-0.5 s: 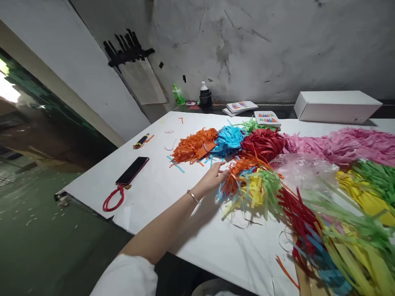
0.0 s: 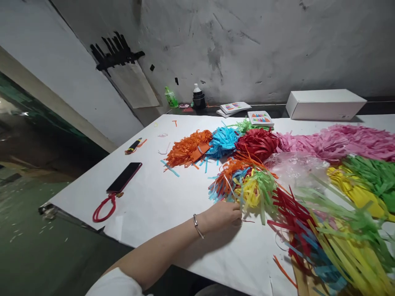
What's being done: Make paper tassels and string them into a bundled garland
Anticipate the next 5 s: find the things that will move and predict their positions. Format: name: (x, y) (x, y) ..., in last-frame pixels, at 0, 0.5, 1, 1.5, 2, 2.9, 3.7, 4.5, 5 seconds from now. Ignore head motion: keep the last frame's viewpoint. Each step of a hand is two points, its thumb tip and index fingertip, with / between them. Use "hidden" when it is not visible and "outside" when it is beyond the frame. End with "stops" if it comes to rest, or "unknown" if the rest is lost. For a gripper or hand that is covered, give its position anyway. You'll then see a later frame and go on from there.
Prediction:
multicolored paper tassel garland: (290, 215) (290, 215) (290, 215) (290, 215) (290, 215) (273, 222) (269, 229) (272, 237) (266, 227)
thin pale string: (245, 220) (217, 239) (208, 197) (220, 176) hidden hidden (201, 181) stops
left hand: (240, 218)/(241, 224) (217, 229)/(216, 234) (184, 197)/(184, 199) (169, 180)/(175, 184) (180, 175)/(180, 176) (204, 184)/(202, 194) (186, 173)/(189, 181) (252, 217)/(251, 221) (232, 194)/(234, 199)

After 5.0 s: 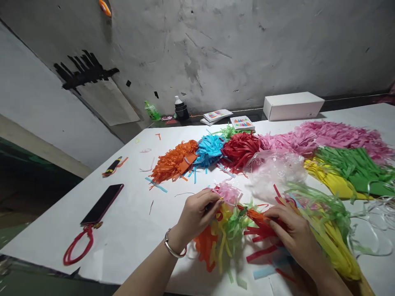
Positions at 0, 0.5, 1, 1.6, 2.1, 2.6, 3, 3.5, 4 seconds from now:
multicolored paper tassel garland: (259, 229) (259, 230) (262, 231) (260, 235) (260, 237) (259, 232) (268, 230) stops
left hand: (221, 202)/(223, 206) (221, 207)/(223, 211) (228, 214)/(229, 218) (239, 227)/(227, 234) (242, 233)/(232, 235) (215, 207)/(213, 215) (242, 227)/(235, 228) (240, 238)/(239, 209) (231, 226)/(230, 236)
right hand: (269, 219)/(262, 219) (255, 211)/(251, 200) (240, 221)/(240, 225) (252, 220)/(246, 222) (275, 216)/(269, 210) (276, 214)/(271, 212) (250, 229)/(241, 220) (249, 226)/(239, 209) (248, 232)/(236, 218)

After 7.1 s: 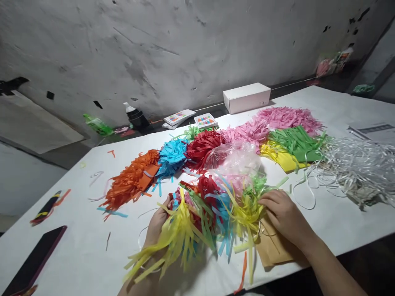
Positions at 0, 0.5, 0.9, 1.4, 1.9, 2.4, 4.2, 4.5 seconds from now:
multicolored paper tassel garland: (207, 218) (224, 229) (207, 219) (206, 219) (204, 219) (210, 220) (215, 213) (217, 212)
left hand: (178, 195)/(183, 196) (170, 193)/(166, 201) (159, 193)/(156, 204) (156, 195)/(153, 204) (158, 195)/(157, 207) (177, 218)/(176, 216) (234, 257)/(234, 223) (212, 260)/(221, 244)
right hand: (268, 202)/(258, 204) (310, 194)/(299, 206) (294, 192)/(292, 192) (361, 172)/(354, 184) (247, 194)/(249, 202) (285, 184)/(287, 191) (219, 246)/(222, 257) (231, 240)/(242, 255)

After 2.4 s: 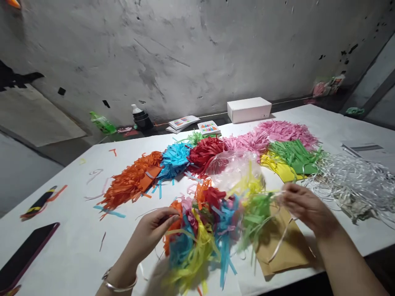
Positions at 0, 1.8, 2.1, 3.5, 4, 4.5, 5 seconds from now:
multicolored paper tassel garland: (213, 222) (218, 215) (220, 214) (209, 260) (234, 276) (229, 286) (258, 288)
left hand: (180, 219)/(179, 217) (233, 261)/(236, 227) (214, 260)/(223, 245) (245, 239)/(242, 244) outside/(273, 286) outside/(272, 270) outside/(261, 260)
right hand: (285, 191)/(287, 198) (222, 246)/(223, 259) (233, 243)/(242, 259) unknown

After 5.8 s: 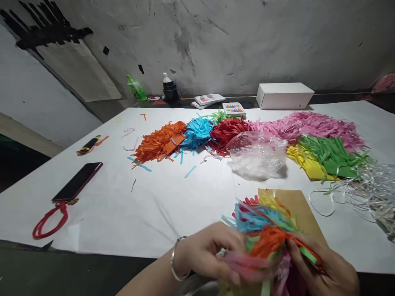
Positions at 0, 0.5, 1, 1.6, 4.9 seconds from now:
multicolored paper tassel garland: (265, 243) (262, 234) (282, 264) (246, 231) (233, 194)
left hand: (238, 265)/(237, 264) (214, 192)/(215, 179) outside/(289, 238) outside/(282, 223) (238, 210)/(240, 202)
right hand: (290, 249)/(284, 241) (283, 243)/(280, 231) (291, 267)/(286, 235) (263, 239)/(263, 248) (274, 229)/(274, 239)

